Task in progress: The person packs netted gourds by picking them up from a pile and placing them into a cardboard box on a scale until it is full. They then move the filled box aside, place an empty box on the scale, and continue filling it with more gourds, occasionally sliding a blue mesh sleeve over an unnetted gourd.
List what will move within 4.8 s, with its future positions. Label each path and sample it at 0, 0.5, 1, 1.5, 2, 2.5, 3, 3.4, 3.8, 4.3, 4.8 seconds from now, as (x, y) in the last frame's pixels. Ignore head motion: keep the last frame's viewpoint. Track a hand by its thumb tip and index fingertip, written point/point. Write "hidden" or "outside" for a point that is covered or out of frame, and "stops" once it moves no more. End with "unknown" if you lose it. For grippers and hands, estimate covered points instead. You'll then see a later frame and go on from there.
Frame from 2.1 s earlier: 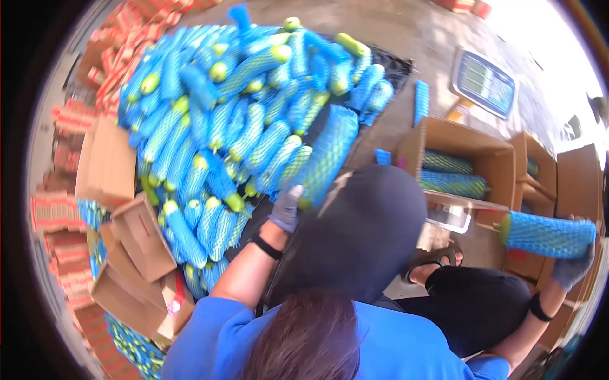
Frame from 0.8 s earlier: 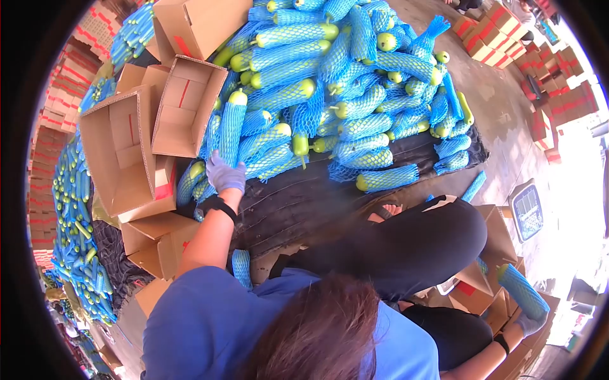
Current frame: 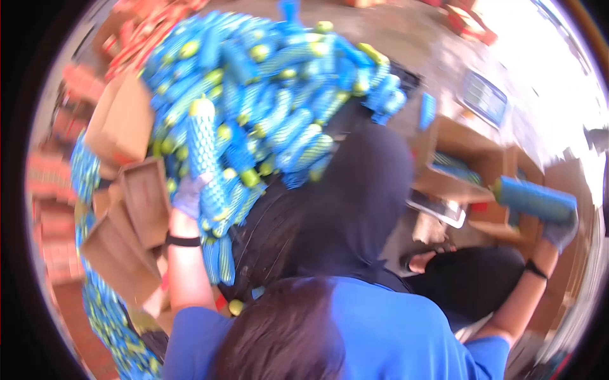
green gourd in blue mesh sleeve: (535, 199) (544, 224) (546, 228) (543, 216) (539, 238) (537, 236) (537, 234) (539, 238) (536, 220) (510, 114) (241, 190)
green gourd in blue mesh sleeve: (205, 157) (476, 147) (458, 160) (459, 160) (452, 160) stops
left hand: (207, 176)/(211, 159) (466, 157)/(460, 135) (455, 171)/(449, 149) (448, 171)/(451, 147) (434, 132)/(423, 130) (433, 155)/(411, 159) (444, 95)/(421, 110) (443, 97)/(423, 108) (485, 153)/(469, 142) (473, 113)/(486, 84) (254, 219)/(239, 207)
right hand: (570, 208)/(563, 196) (577, 243)/(577, 230) (575, 244)/(574, 229) (575, 230)/(573, 213) (577, 254)/(574, 232) (577, 247)/(573, 226) (579, 246)/(574, 224) (578, 250)/(573, 229) (578, 231)/(572, 210) (563, 151)/(547, 135) (538, 189)/(538, 179)

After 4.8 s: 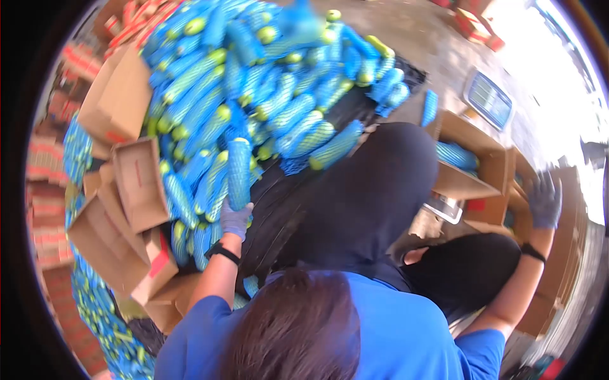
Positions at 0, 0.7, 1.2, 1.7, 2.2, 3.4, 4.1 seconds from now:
green gourd in blue mesh sleeve: (239, 173) (268, 192) hidden hidden hidden hidden hidden
green gourd in blue mesh sleeve: (455, 157) (455, 157) (439, 156) (433, 156) (452, 149) (514, 156) (461, 150)
stemmed green gourd in blue mesh sleeve: (471, 173) (471, 173) (471, 173) (471, 173) (471, 173) (480, 165) (501, 80)
left hand: (251, 204)/(235, 191) (267, 195)/(260, 188) (463, 79)/(450, 69) (433, 137)/(419, 139) (443, 134)/(426, 134) (472, 170)/(479, 158) (500, 92)/(499, 72)
right hand: (536, 193)/(537, 183) (513, 178)/(513, 172) (451, 164)/(445, 145) (435, 163)/(429, 143) (459, 155)/(453, 131) (526, 150)/(531, 151) (491, 150)/(481, 155)

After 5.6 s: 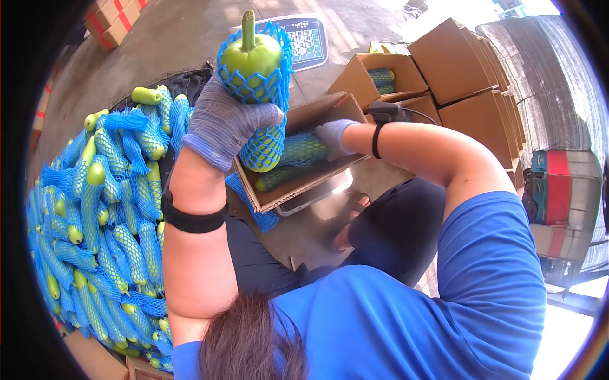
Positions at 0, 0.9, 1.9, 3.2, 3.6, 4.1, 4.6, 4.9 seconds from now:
green gourd in blue mesh sleeve: (300, 149) (284, 153) stops
stemmed green gourd in blue mesh sleeve: (257, 95) (316, 115) (316, 148) (282, 177) (282, 185) (295, 173) stops
left hand: (280, 114)/(271, 66) (324, 134)/(316, 99) (324, 157)/(321, 125) (243, 161)/(227, 180) (245, 162)/(228, 183) (244, 161)/(230, 186) (250, 186)/(230, 200) (247, 182)/(231, 183)
right hand: (332, 161)/(327, 138) (343, 79)/(318, 90) (344, 129)/(329, 106) (308, 180)/(284, 160) (302, 183)/(287, 169) (324, 182)/(309, 160) (352, 177)/(338, 151) (353, 178)/(347, 172)

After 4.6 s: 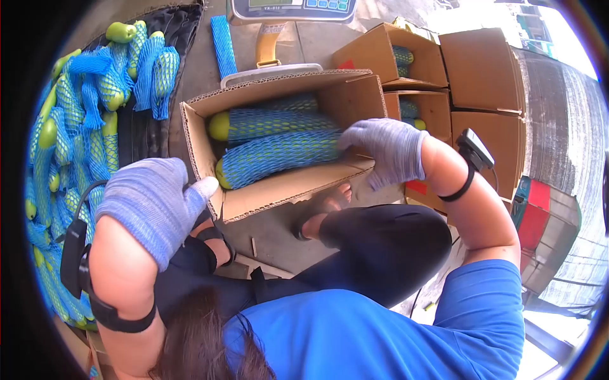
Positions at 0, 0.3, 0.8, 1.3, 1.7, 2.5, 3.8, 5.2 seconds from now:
open cardboard box: (284, 142) (280, 137) (285, 136) (282, 125) (296, 131) (471, 56) (468, 64) (468, 64)
open cardboard box: hidden hidden hidden hidden hidden hidden outside (120, 245)
left hand: (206, 181)/(176, 197) (203, 173)/(181, 170) (211, 151)/(183, 167) (215, 153)/(187, 194) (220, 164)/(189, 173) outside unknown
right hand: (354, 181)/(342, 139) (350, 175)/(343, 164) (326, 162)/(336, 132) (322, 175)/(313, 143) (389, 132)/(397, 125) (519, 129)/(511, 130) (474, 126)/(462, 105) (265, 182)/(250, 120)

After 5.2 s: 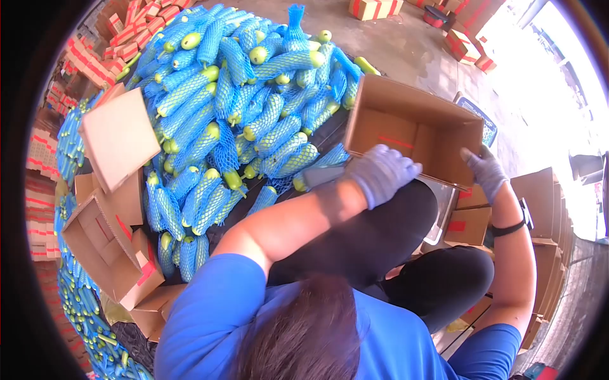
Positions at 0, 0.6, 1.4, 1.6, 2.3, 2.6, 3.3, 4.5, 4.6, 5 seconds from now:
green gourd in blue mesh sleeve: (324, 166) (329, 162) (458, 177) (447, 191) (441, 188) stops
open cardboard box: (414, 131) (439, 187) (447, 188) (445, 186) (444, 189) (443, 194) (443, 195) (443, 188) stops
green gourd in blue mesh sleeve: (278, 136) (278, 136) (278, 136) (278, 136) (278, 136) (278, 136) (284, 134) (322, 118) (397, 99) (460, 198)
green gourd in blue mesh sleeve: (297, 161) (297, 161) hidden hidden (314, 152) (316, 148) (330, 157) stops
left hand: (396, 176)/(409, 166) (319, 184)/(315, 158) (448, 180)/(451, 171) (436, 195)/(440, 182) (309, 155)/(303, 145) (313, 162)/(302, 140) (294, 143)/(275, 127) (337, 130)/(332, 118) (416, 122)/(414, 103) (461, 207)/(458, 188)
right hand: (474, 151)/(467, 146) (477, 208)/(476, 204) (481, 215)/(478, 219) (481, 220)/(479, 223) (481, 210)/(479, 210) (482, 210)/(480, 210) (481, 214)/(478, 212) (477, 211)/(473, 211) (480, 211)/(477, 210) (477, 216)/(474, 216)

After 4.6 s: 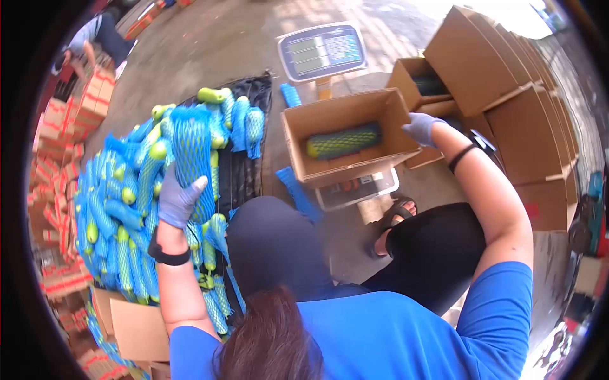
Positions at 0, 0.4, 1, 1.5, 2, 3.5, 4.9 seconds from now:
open cardboard box: (349, 136) (347, 140) (356, 131) (358, 133) (335, 146) stops
green gourd in blue mesh sleeve: (192, 160) (363, 141) (330, 141) (330, 141) hidden hidden hidden
green gourd in blue mesh sleeve: (204, 228) (204, 228) (204, 228) (218, 239) (212, 214) (331, 159) hidden
green gourd in blue mesh sleeve: (217, 231) (217, 231) (217, 231) (217, 231) (217, 231) (195, 201) (169, 193)
left hand: (210, 173)/(201, 148) (368, 155)/(353, 133) (206, 189)/(204, 180) (230, 251)/(219, 248) (210, 228)/(198, 215) (201, 209)/(180, 194) (192, 219)/(175, 178)
right hand: (401, 127)/(400, 126) (402, 136)/(402, 135) (412, 130)/(410, 129) (407, 117)/(409, 110) (241, 202)/(189, 202) (309, 130)/(309, 118) (251, 199)/(235, 155)

